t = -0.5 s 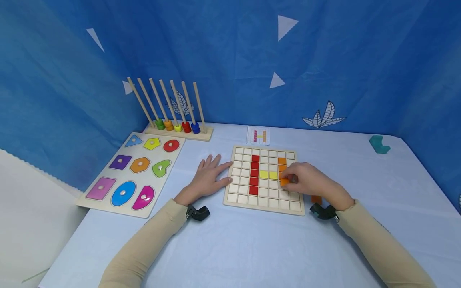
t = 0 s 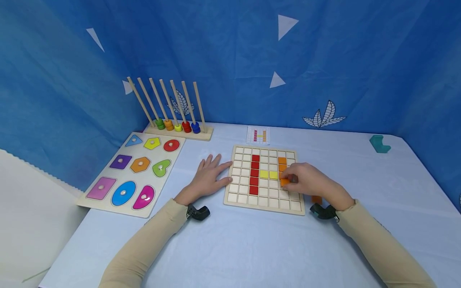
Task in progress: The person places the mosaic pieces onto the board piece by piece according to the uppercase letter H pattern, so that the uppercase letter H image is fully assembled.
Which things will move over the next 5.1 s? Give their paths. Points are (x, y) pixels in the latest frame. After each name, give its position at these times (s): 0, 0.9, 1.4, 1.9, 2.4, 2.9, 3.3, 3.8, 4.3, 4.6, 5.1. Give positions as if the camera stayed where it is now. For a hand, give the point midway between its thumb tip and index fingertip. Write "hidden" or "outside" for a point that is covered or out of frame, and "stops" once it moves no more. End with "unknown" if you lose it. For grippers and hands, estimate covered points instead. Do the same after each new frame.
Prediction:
right hand: (283, 186) (284, 187) (284, 187) (285, 188) (284, 188) (287, 186) (301, 189) (311, 196) (315, 201) stops

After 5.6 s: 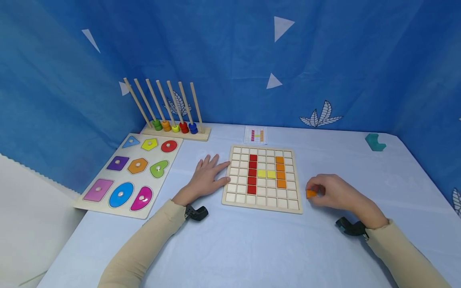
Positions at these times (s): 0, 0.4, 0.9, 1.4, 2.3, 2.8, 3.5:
orange square mosaic tile: (311, 194) (303, 192) (291, 190) (284, 192) stops
right hand: (310, 198) (301, 196) (289, 195) (283, 195) stops

